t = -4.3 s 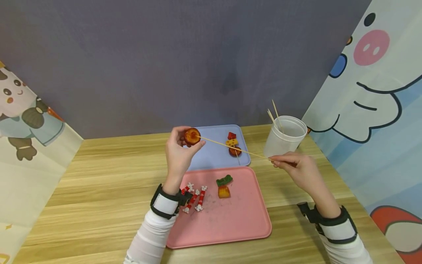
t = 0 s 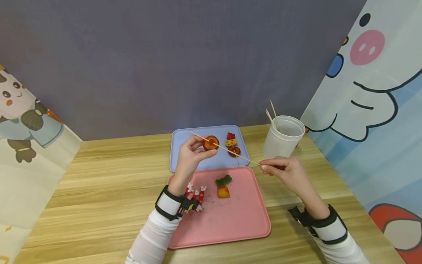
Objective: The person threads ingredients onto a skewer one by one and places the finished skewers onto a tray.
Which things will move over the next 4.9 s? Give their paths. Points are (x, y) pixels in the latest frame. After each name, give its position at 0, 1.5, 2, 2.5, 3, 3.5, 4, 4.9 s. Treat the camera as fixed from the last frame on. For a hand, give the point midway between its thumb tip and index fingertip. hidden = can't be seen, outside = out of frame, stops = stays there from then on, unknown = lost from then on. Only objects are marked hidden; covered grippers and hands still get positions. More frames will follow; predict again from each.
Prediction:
round brown mushroom piece: (211, 144) (225, 154) (226, 154) (228, 156) (229, 156) (241, 154) (256, 154) (260, 153)
thin bamboo skewer: (228, 150) (225, 151) (225, 151) (224, 151) (224, 149) (235, 147) (250, 148) (254, 149)
left hand: (213, 146) (229, 157) (229, 157) (232, 159) (232, 159) (233, 166) (231, 186) (226, 194)
right hand: (264, 166) (258, 169) (258, 170) (256, 171) (255, 173) (266, 170) (280, 168) (286, 167)

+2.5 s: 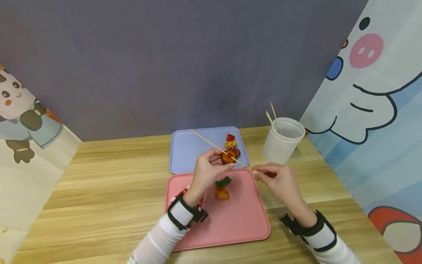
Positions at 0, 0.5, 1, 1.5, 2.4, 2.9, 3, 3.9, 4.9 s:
round brown mushroom piece: (228, 158) (229, 158) (241, 156) (256, 156) (260, 155) (260, 153) (260, 152) (249, 147) (234, 158)
orange grilled food cube: (223, 194) (223, 194) (223, 194) (223, 194) (223, 194) (224, 191) (224, 189) (202, 143) (180, 133)
thin bamboo skewer: (224, 153) (224, 151) (235, 149) (250, 150) (254, 150) (254, 148) (254, 146) (242, 140) (224, 152)
left hand: (232, 161) (233, 161) (233, 167) (231, 188) (226, 196) (227, 193) (227, 189) (202, 143) (179, 132)
right hand: (256, 172) (255, 174) (266, 171) (281, 170) (286, 168) (286, 167) (285, 166) (277, 161) (263, 170)

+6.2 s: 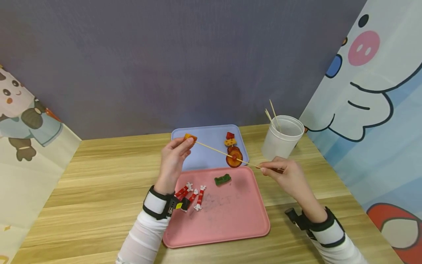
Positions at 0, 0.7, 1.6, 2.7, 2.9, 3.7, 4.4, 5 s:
round brown mushroom piece: (234, 158) (228, 160) (228, 160) (252, 158) (257, 157) (261, 157) stops
orange grilled food cube: (191, 138) (208, 147) (214, 150) (239, 150) (244, 149) (249, 149) stops
thin bamboo skewer: (224, 154) (222, 155) (222, 156) (247, 154) (252, 153) (256, 153) stops
left hand: (189, 139) (207, 149) (214, 152) (224, 176) (224, 181) (219, 185) (223, 188) (222, 181)
right hand: (263, 169) (256, 172) (255, 173) (279, 169) (282, 168) (287, 169) stops

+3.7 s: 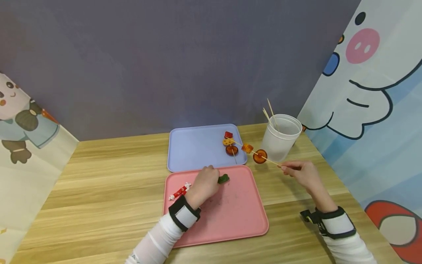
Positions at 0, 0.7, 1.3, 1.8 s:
orange grilled food cube: (247, 148) (247, 148) (248, 147) (240, 144)
green pepper piece: (223, 179) (225, 182) (223, 176) (209, 147)
thin bamboo skewer: (255, 153) (255, 152) (255, 152) (248, 147)
left hand: (218, 185) (222, 188) (221, 181) (209, 152)

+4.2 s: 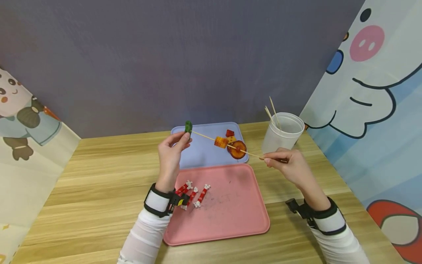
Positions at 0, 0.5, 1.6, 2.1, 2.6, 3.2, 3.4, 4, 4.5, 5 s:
round brown mushroom piece: (238, 150) (238, 150) (236, 152) (236, 152) (233, 153) (231, 154) (230, 154) (228, 156) (225, 161) (221, 155)
orange grilled food cube: (221, 142) (221, 142) (219, 144) (218, 145) (216, 145) (215, 145) (215, 145) (214, 145) (213, 148) (217, 141)
green pepper piece: (189, 128) (188, 128) (191, 130) (190, 131) (188, 131) (197, 133) (197, 133) (203, 136) (205, 137) (212, 133)
thin bamboo skewer: (229, 146) (230, 147) (228, 148) (228, 149) (225, 149) (224, 150) (224, 150) (222, 151) stops
left hand: (188, 133) (188, 133) (190, 135) (189, 135) (188, 135) (196, 138) (197, 139) (203, 142) (204, 141) (195, 141)
right hand: (266, 159) (267, 160) (264, 161) (263, 162) (260, 164) (259, 166) (258, 166) (254, 169) (245, 181) (233, 175)

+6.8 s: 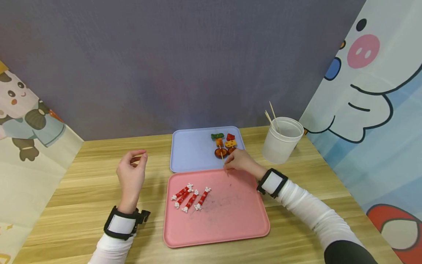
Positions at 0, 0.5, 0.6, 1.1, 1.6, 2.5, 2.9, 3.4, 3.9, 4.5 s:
thin bamboo skewer: hidden hidden hidden hidden hidden (279, 129) (285, 128) (297, 133) (266, 139) (243, 149)
left hand: (144, 153) (147, 153) (151, 154) (167, 154) (181, 150) (194, 154) (199, 152) (208, 150) (224, 146) (234, 155)
right hand: (226, 167) (227, 164) (231, 157) (273, 137) (285, 129) (284, 127) (294, 125) (323, 133) (296, 132) (265, 138)

